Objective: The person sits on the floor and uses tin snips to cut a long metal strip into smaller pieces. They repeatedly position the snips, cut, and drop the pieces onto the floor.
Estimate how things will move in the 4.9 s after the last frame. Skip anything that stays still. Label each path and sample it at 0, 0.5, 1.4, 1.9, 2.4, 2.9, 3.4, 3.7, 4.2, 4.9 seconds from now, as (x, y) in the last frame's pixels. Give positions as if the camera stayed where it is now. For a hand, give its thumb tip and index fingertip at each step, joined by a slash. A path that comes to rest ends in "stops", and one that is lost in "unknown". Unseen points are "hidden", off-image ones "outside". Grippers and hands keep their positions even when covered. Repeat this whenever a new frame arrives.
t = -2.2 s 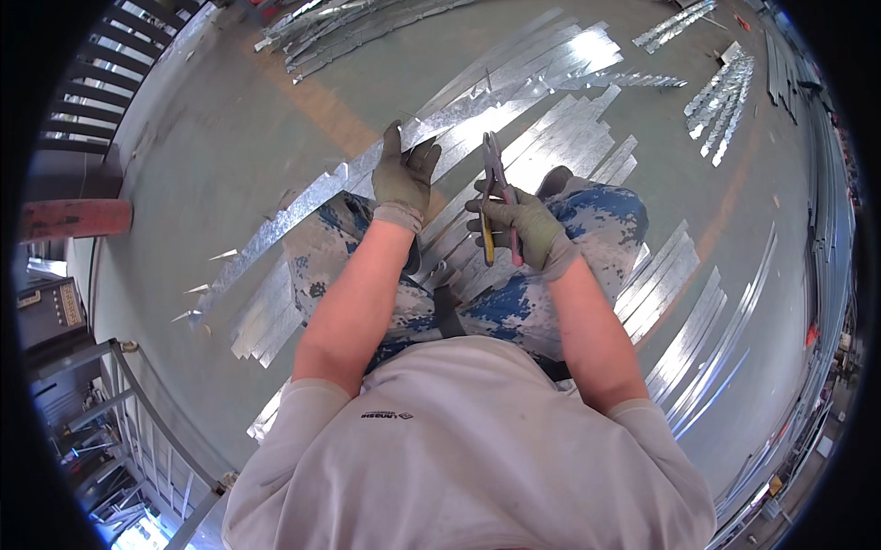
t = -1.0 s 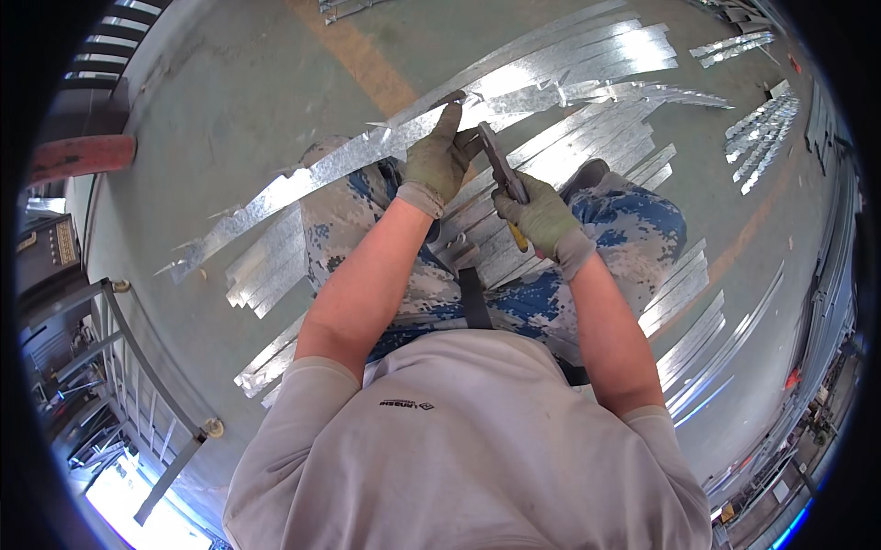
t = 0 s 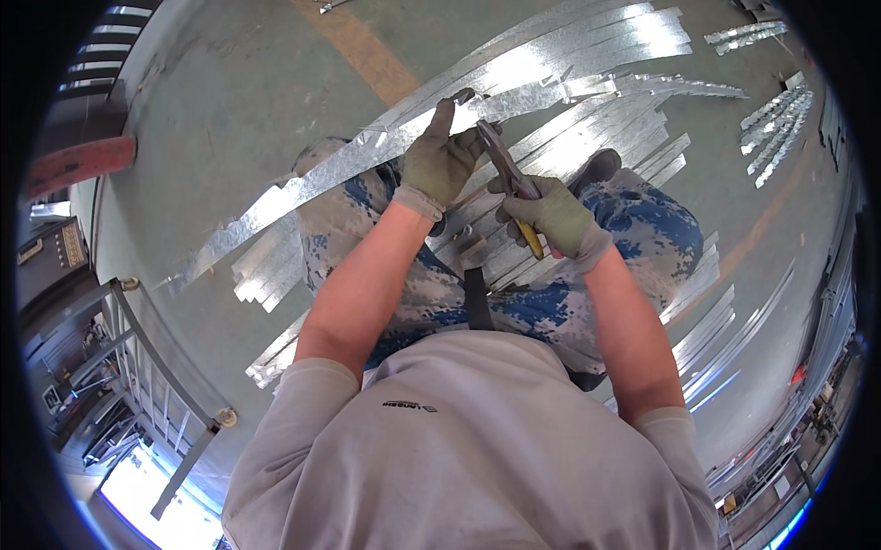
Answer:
pliers with yellow and pink handles: (513, 183) (507, 181) (524, 172) (524, 172) (522, 161) (522, 154) (517, 149) (529, 154) (556, 142) (613, 131)
long notched shiny metal strip: (409, 133) (413, 122) (420, 121) (416, 121) (415, 123) (417, 119) (413, 120) (416, 121) (435, 102) (462, 89)
left hand: (442, 103)/(466, 97) (442, 99)/(467, 88) (449, 100)/(467, 89) (460, 103)/(472, 95) (472, 105)/(478, 103) (475, 98)/(482, 97) (474, 100)/(479, 98) (437, 106)/(442, 97) (381, 110)/(400, 89) (442, 77)/(455, 66)
right hand: (503, 201)/(492, 192) (505, 201)/(481, 191) (508, 195)/(511, 186) (512, 201)/(504, 169) (519, 196)/(535, 164) (524, 189)/(546, 166) (518, 180)/(549, 159) (539, 192)/(549, 158) (561, 168)/(563, 148) (608, 163)/(608, 146)

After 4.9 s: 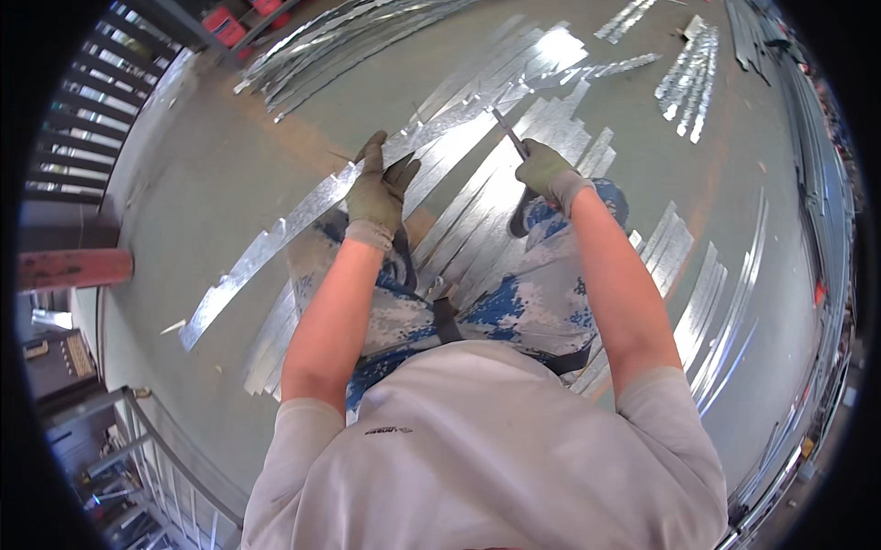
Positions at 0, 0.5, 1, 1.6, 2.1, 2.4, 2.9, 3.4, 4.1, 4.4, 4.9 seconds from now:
pliers with yellow and pink handles: (519, 144) (477, 191) (465, 188) (465, 190) (467, 185) (465, 186) (471, 180) (463, 172) (468, 180) (459, 197) (454, 196)
long notched shiny metal strip: (388, 153) (381, 164) (373, 169) (370, 173) (364, 182) (366, 181) (364, 181) (363, 180) (368, 172) (365, 180) (367, 181)
left hand: (370, 146)/(380, 137) (362, 159)/(376, 144) (363, 162)/(377, 147) (366, 162)/(378, 148) (372, 157)/(384, 147) (384, 157)/(397, 153) (388, 151)/(406, 149) (392, 148)/(408, 147) (388, 153)/(397, 149) (381, 152)/(396, 153) (380, 159)/(392, 157)
right hand: (523, 171)/(522, 159) (472, 206)/(469, 193) (455, 205)/(456, 188) (453, 220)/(449, 186) (473, 212)/(470, 173) (461, 218)/(458, 189) (472, 210)/(471, 186) (473, 205)/(491, 174) (475, 205)/(479, 183) (454, 219)/(460, 201) (452, 217)/(451, 204)

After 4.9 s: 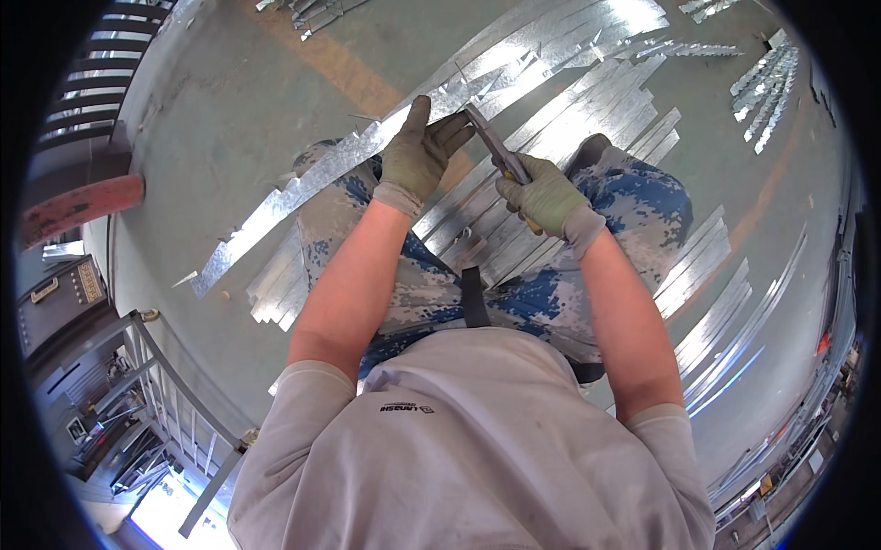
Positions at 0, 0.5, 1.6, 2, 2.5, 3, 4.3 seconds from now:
pliers with yellow and pink handles: (504, 158) (504, 157) (510, 168) (513, 164) (507, 162) (530, 146) (518, 165)
long notched shiny metal strip: (402, 125) (405, 118) (400, 122) (403, 114) (395, 119) (383, 120) (405, 110)
left hand: (421, 102)/(436, 101) (424, 99)/(447, 97) (416, 108)/(433, 107) (414, 105)/(432, 105) (397, 113)/(416, 102) (344, 120)/(365, 101) (379, 104)/(396, 88)
right hand: (499, 184)/(498, 166) (502, 185)/(500, 166) (505, 176)/(486, 174) (512, 175)/(484, 173) (502, 170)/(482, 164) (530, 158)/(505, 150) (513, 177)/(498, 165)

